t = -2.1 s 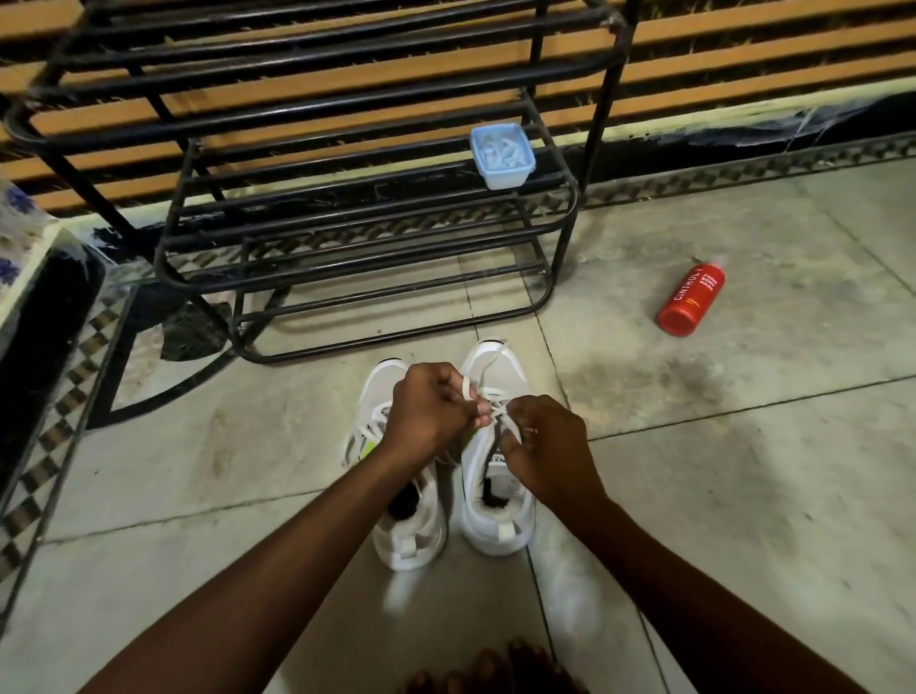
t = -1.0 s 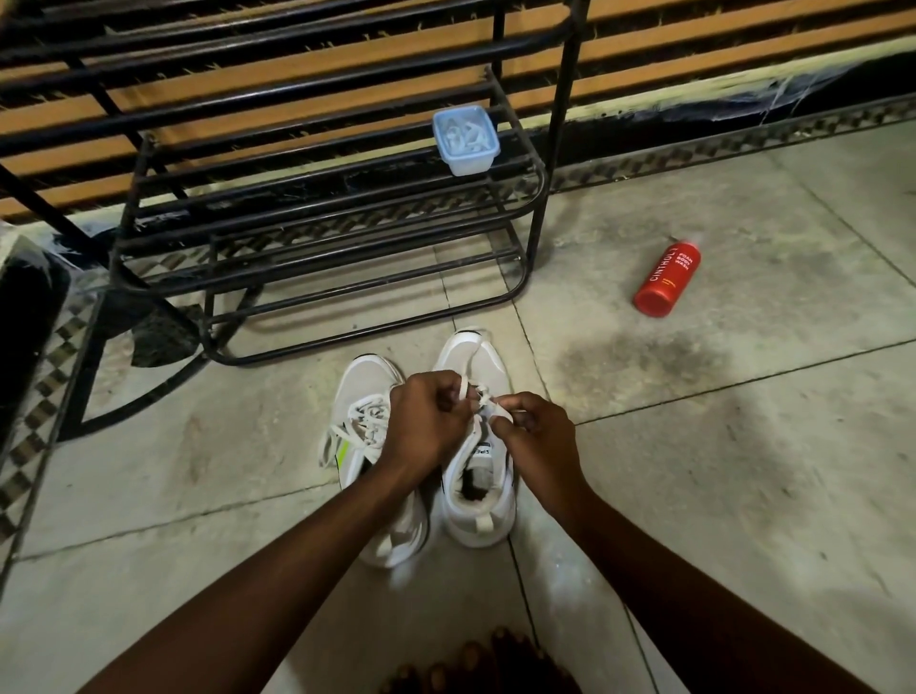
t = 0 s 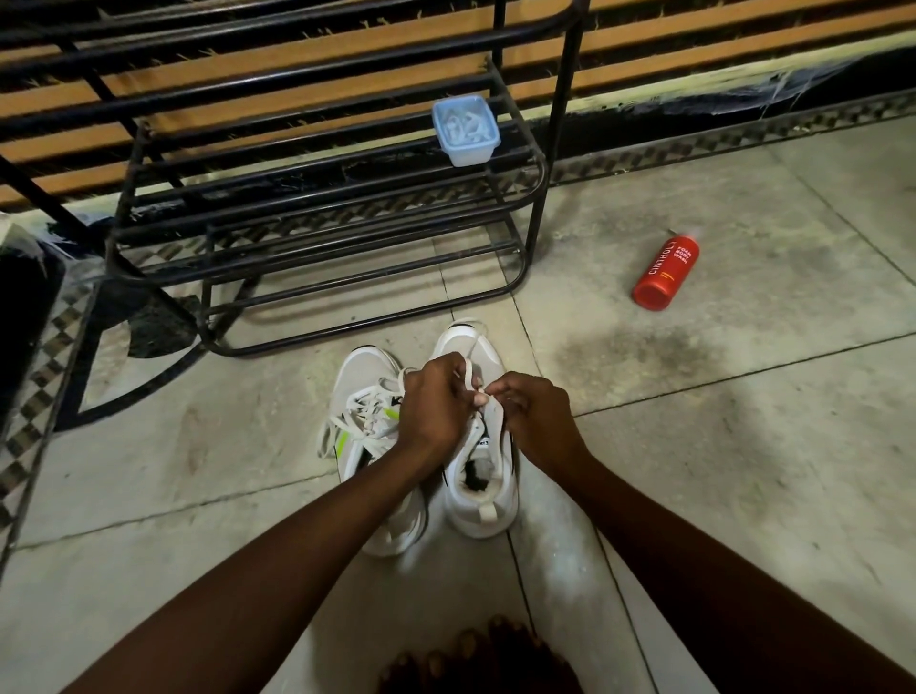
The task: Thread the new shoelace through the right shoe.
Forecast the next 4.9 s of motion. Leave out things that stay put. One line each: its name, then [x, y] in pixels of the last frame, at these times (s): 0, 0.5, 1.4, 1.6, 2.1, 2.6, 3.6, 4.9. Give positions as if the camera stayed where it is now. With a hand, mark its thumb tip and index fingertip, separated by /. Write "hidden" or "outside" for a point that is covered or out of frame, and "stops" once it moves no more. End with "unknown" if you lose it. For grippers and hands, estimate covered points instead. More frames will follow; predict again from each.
white shoelace: [474, 382] [475, 388] [524, 358] [498, 391] [495, 396] [486, 377] [473, 338] [503, 379]
left hand: [476, 400]/[469, 395] [478, 409]/[454, 379] [470, 414]/[439, 378] [467, 411]/[441, 381] [468, 409]/[444, 379] [458, 403]/[444, 380] [460, 306]/[468, 309] [477, 441]/[470, 403]
right hand: [504, 394]/[488, 395] [509, 386]/[505, 395] [571, 321]/[571, 321] [544, 373]/[543, 378] [556, 338]/[553, 346] [522, 329]/[519, 344] [556, 345]/[545, 351] [513, 402]/[522, 398]

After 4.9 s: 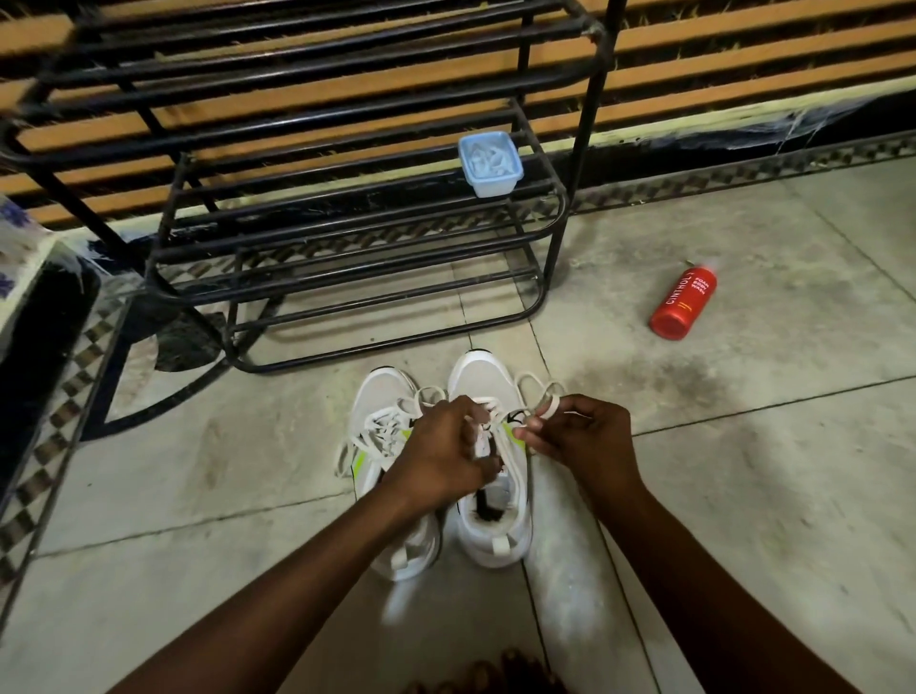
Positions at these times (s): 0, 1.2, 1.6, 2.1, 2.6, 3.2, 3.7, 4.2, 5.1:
white shoelace: [521, 405] [477, 416] [490, 412] [471, 416] [447, 402] [426, 396] [467, 423] [460, 417] [441, 354]
left hand: [495, 466]/[488, 427] [463, 441]/[468, 447] [459, 441]/[468, 441] [401, 375]/[409, 364] [426, 341]/[435, 366] [385, 316]/[402, 338] [438, 428]/[454, 417] [458, 396]/[459, 390] [317, 387]/[324, 386]
right hand: [531, 428]/[540, 424] [478, 424]/[505, 433] [479, 431]/[498, 431] [497, 477]/[500, 434] [510, 468]/[505, 435] [509, 467]/[505, 439] [514, 472]/[505, 440] [506, 456]/[502, 434] [535, 338]/[532, 348]

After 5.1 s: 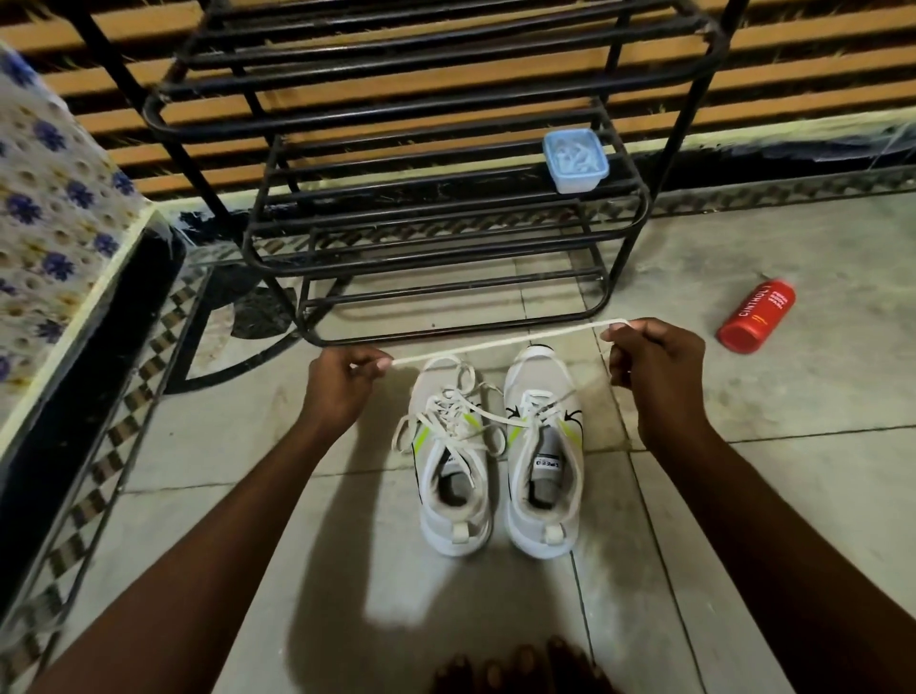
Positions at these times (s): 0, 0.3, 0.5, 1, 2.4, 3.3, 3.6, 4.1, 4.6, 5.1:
white shoelace: [512, 343] [518, 381] [519, 390] [549, 394] [550, 396] [552, 389] [557, 393] [556, 394] [551, 395] [556, 379]
left hand: [387, 364]/[395, 364] [393, 385]/[398, 388] [434, 373]/[437, 379] [530, 412]/[529, 409] [556, 420]/[542, 426] [534, 422]/[543, 421] [537, 417]/[541, 420] [533, 417]/[545, 414] [521, 417]/[543, 420] [552, 416]/[539, 418]
right hand: [611, 336]/[607, 346] [601, 361]/[599, 350] [587, 395]/[589, 379] [566, 439]/[571, 426] [568, 437]/[567, 426] [572, 433]/[558, 428] [570, 441]/[559, 434] [569, 433]/[563, 438] [558, 431]/[556, 434] [566, 439]/[553, 429]

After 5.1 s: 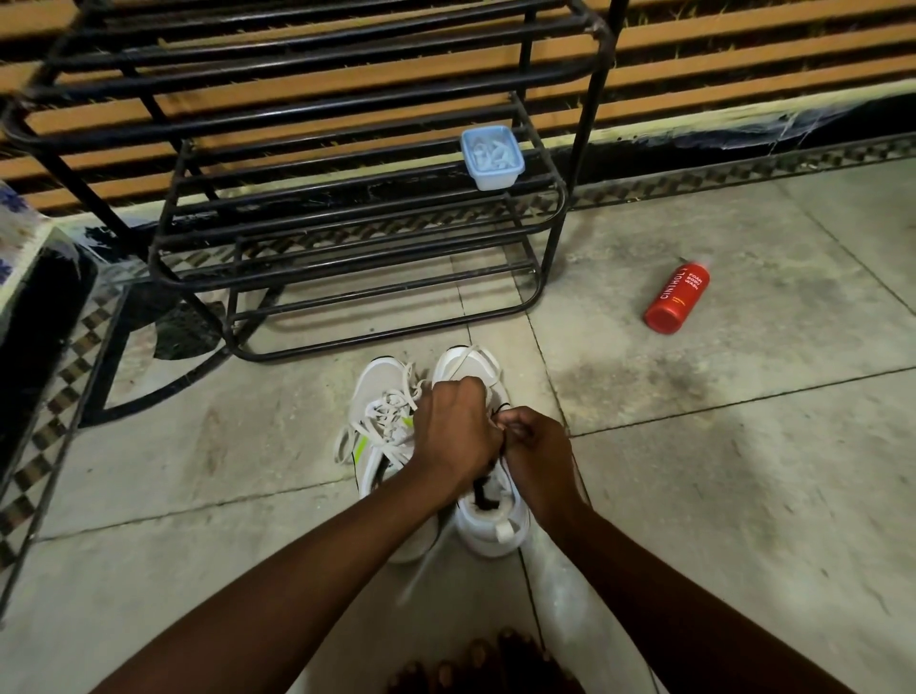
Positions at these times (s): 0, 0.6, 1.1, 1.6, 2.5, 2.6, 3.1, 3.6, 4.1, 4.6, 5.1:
white shoelace: [488, 375] [487, 391] [483, 392] [490, 392] [488, 390] [487, 390] [489, 393] [491, 393] [484, 398] [517, 404] [515, 401]
left hand: [487, 411]/[474, 415] [486, 422]/[480, 419] [475, 417]/[473, 416] [482, 420]/[478, 424] [485, 425]/[480, 431] [485, 420]/[479, 430] [487, 420]/[483, 429] [466, 418]/[490, 416] [475, 426]/[475, 389] [483, 419]/[460, 391] [481, 428]/[450, 373]
right hand: [505, 432]/[491, 423] [502, 427]/[491, 433] [496, 435]/[495, 429] [499, 435]/[490, 428] [505, 432]/[498, 418] [506, 435]/[498, 420] [504, 435]/[497, 420] [510, 433]/[499, 427] [523, 421]/[511, 424] [575, 386]/[577, 369] [566, 365]/[554, 369]

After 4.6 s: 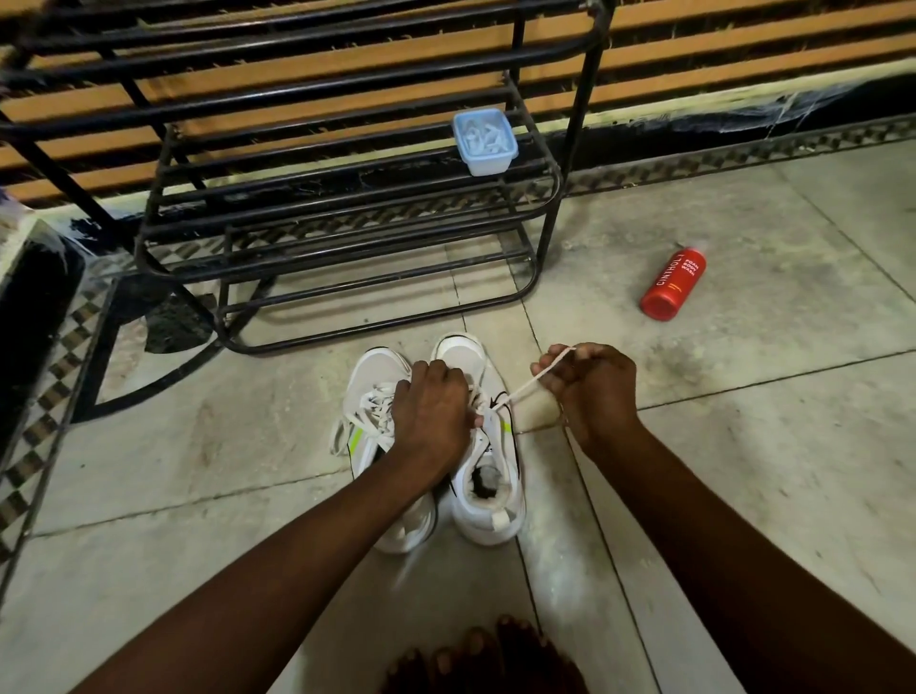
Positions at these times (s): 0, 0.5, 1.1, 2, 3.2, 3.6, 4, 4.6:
white shoelace: [512, 393] [510, 390] [510, 389] [512, 396] [512, 358] [492, 375] [495, 378] [499, 392]
left hand: [479, 409]/[456, 381] [477, 418]/[445, 363] [480, 419]/[452, 380] [485, 419]/[455, 379] [491, 354]/[500, 359] [442, 350]/[449, 346] [440, 353]/[443, 351] [459, 446]/[459, 440]
right hand: [570, 374]/[572, 358] [561, 353]/[550, 358] [542, 356]/[536, 372] [592, 357]/[575, 362] [548, 368]/[544, 377] [596, 428]/[586, 429] [610, 441]/[600, 442] [523, 407]/[525, 401]

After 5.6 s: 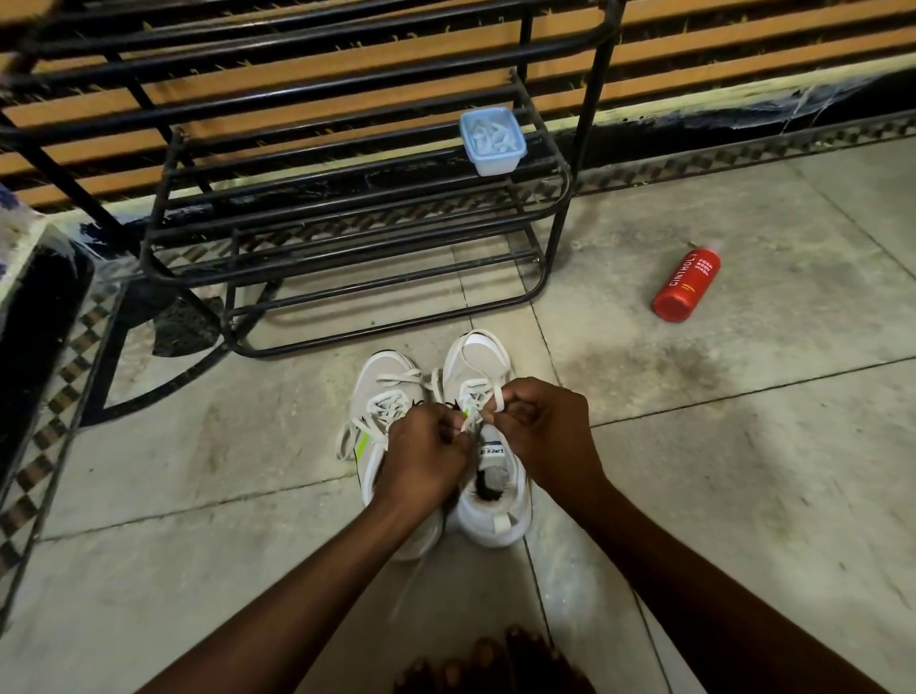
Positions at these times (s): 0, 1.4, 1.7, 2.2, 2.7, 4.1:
left hand: [464, 434]/[464, 439] [458, 435]/[459, 443] [457, 429]/[459, 434] [461, 429]/[463, 431] [466, 424]/[465, 434] [441, 432]/[446, 435]
right hand: [487, 411]/[492, 412] [489, 430]/[487, 424] [474, 421]/[489, 412] [472, 422]/[487, 416] [475, 415]/[496, 417] [514, 440]/[505, 418]

